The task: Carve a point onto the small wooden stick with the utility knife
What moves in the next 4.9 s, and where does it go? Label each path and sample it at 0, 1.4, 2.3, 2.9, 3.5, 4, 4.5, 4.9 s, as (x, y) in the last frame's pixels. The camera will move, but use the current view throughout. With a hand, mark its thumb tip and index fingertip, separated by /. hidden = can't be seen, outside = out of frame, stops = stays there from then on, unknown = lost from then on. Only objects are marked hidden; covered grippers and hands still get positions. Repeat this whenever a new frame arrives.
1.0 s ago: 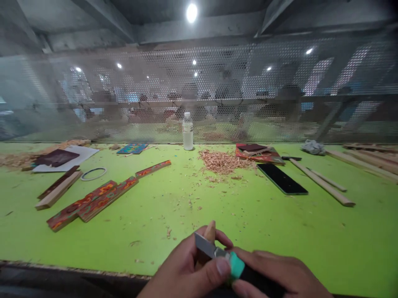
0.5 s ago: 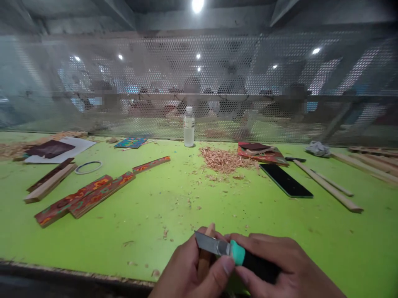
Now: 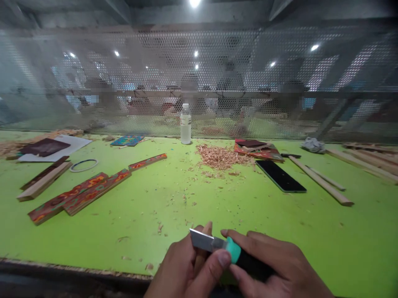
utility knife with black and teal handle: (234, 251) (243, 227) (240, 244) (249, 223) (243, 219) (237, 219) (241, 218) (242, 222)
small pointed wooden stick: (201, 255) (204, 243) (201, 247) (202, 227) (192, 257) (194, 277) (193, 257) (193, 252)
left hand: (227, 251)/(223, 239) (221, 233)/(213, 259) (236, 246)/(221, 259) (211, 221)/(212, 257) (196, 214)/(207, 234) (211, 244)/(215, 245) (221, 246)/(225, 246) (214, 243)/(205, 254)
right hand: (234, 262)/(221, 237) (241, 240)/(233, 221) (236, 254)/(225, 233) (246, 232)/(239, 216) (239, 228)/(235, 219) (236, 227)/(232, 219) (238, 226)/(235, 222) (238, 228)/(235, 224)

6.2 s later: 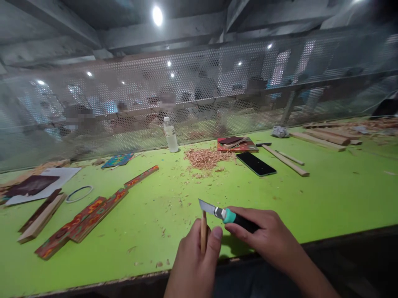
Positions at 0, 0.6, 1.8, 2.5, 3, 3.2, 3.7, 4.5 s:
utility knife with black and teal handle: (230, 217) (230, 236) (232, 235) (234, 218) (236, 215) (236, 215) (230, 232) (231, 228)
small pointed wooden stick: (203, 234) (209, 245) (207, 244) (210, 238) (188, 244) (189, 245) (203, 237) (205, 237)
left hand: (220, 223)/(219, 234) (225, 233)/(222, 237) (228, 240)/(223, 230) (225, 233)/(227, 249) (192, 216)/(200, 236) (191, 213)/(200, 233) (226, 236)/(217, 220) (224, 228)/(222, 231)
right hand: (225, 224)/(220, 214) (225, 251)/(219, 233) (228, 252)/(221, 229) (229, 231)/(223, 212) (231, 222)/(228, 210) (231, 223)/(228, 211) (226, 245)/(221, 226) (227, 240)/(221, 222)

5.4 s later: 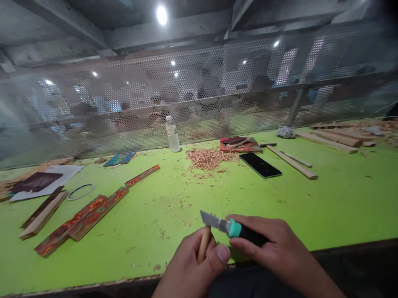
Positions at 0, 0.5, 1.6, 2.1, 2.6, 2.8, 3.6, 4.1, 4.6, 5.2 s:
utility knife with black and teal handle: (235, 229) (235, 242) (235, 238) (241, 219) (234, 244) (234, 243) (235, 242) (239, 226) (235, 240) (234, 232)
small pointed wooden stick: (204, 244) (210, 234) (209, 246) (202, 238) (204, 232) (207, 232) (202, 243) (208, 240) (210, 231) (210, 241)
left hand: (231, 247)/(233, 249) (230, 244)/(225, 233) (228, 236)/(223, 260) (226, 241)/(216, 259) (231, 254)/(226, 224) (230, 244)/(222, 223) (237, 258)/(227, 263) (228, 232)/(219, 262) (234, 239)/(227, 229) (234, 242)/(226, 253)
right hand: (232, 241)/(226, 223) (231, 258)/(224, 230) (231, 252)/(223, 230) (236, 226)/(231, 212) (230, 259)/(223, 233) (229, 261)/(223, 234) (231, 258)/(224, 231) (234, 237)/(228, 215) (229, 253)/(222, 229) (231, 242)/(225, 223)

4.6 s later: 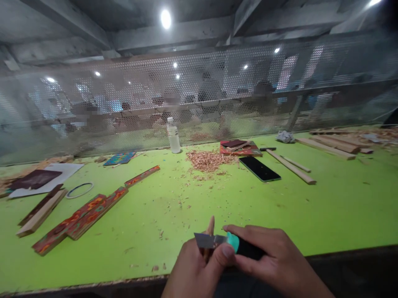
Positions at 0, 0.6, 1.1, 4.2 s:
utility knife with black and teal handle: (233, 243) (233, 235) (235, 221) (191, 206)
small pointed wooden stick: (209, 233) (209, 243) (212, 242) (174, 195)
left hand: (232, 241)/(226, 231) (233, 244)/(225, 255) (225, 234)/(221, 258) (194, 183)/(184, 206)
right hand: (228, 256)/(221, 232) (230, 244)/(224, 225) (232, 230)/(229, 215) (192, 189)/(181, 213)

